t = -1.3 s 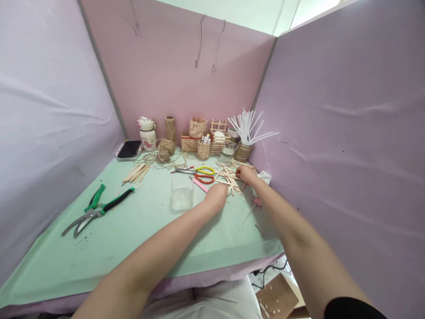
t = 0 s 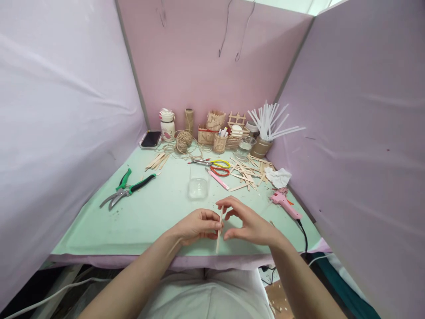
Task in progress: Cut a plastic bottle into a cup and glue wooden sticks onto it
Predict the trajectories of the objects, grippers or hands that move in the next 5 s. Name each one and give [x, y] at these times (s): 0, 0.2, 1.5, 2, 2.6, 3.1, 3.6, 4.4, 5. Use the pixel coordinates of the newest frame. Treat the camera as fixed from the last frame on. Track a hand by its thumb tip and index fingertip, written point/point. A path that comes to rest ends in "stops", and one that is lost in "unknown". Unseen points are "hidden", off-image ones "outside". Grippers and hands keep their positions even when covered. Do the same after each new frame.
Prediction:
wooden popsicle stick: [219, 230] [214, 233] [183, 202] [184, 202] [240, 205] [305, 294] [255, 220] [205, 212] [206, 221]
pink hot glue gun: [283, 201] [283, 201] [281, 204] [272, 199] [301, 223] hidden hidden [223, 183] [219, 187]
crumpled white tissue: [278, 177] [278, 177] [279, 183] [237, 181] [256, 200] [311, 311] hidden hidden hidden
left hand: [224, 227]/[223, 227] [221, 225]/[219, 226] [185, 195]/[185, 191] [187, 197]/[187, 193] [243, 202]/[242, 200] [300, 298]/[299, 295] [262, 222]/[254, 221] [209, 206]/[212, 208] [211, 215]/[214, 216]
right hand: [222, 238]/[216, 207] [215, 224]/[213, 213] [280, 207]/[281, 207] [274, 203]/[265, 200] [303, 231]/[286, 222] unknown

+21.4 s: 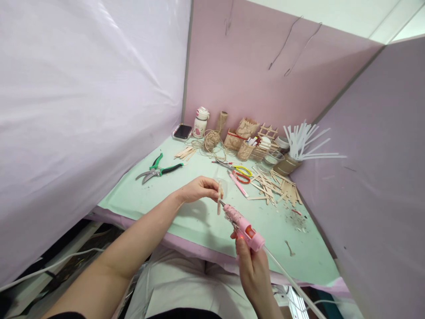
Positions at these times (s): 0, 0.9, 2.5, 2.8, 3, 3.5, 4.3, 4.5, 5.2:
right hand: [240, 238]/[233, 231] [240, 237]/[232, 230] [239, 237]/[233, 230] [240, 237]/[233, 231] [240, 237]/[233, 231] [240, 239]/[232, 232] [239, 238]/[233, 233] [239, 237]/[232, 231] [237, 238]/[232, 219]

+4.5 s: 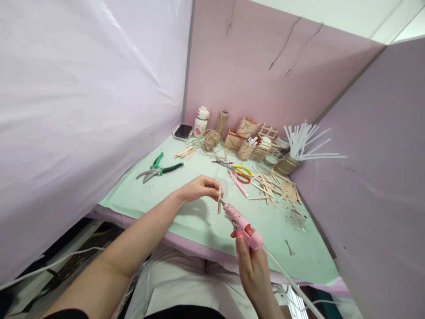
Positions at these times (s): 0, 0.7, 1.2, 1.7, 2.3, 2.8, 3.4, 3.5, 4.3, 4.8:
right hand: [239, 236]/[232, 230] [237, 237]/[232, 218] [237, 238]/[229, 231] [237, 238]/[230, 230] [236, 239]/[230, 231] [237, 239]/[230, 235] [237, 239]/[231, 228] [237, 238]/[231, 229] [238, 238]/[230, 226] [238, 239]/[231, 231]

